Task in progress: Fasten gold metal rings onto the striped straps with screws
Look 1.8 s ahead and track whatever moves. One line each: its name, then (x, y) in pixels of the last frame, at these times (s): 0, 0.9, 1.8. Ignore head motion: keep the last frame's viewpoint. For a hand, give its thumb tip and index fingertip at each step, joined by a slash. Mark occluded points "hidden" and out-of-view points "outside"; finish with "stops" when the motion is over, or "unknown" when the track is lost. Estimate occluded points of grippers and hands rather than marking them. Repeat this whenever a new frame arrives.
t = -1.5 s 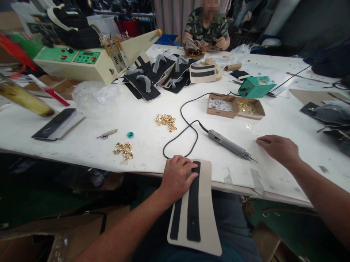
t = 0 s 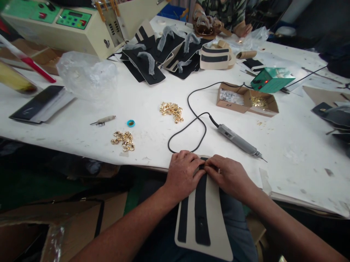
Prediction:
gray corded electric screwdriver: (238, 141) (238, 141) (269, 141)
right hand: (208, 167)/(209, 171) (213, 160)/(212, 161) (239, 143)/(238, 148)

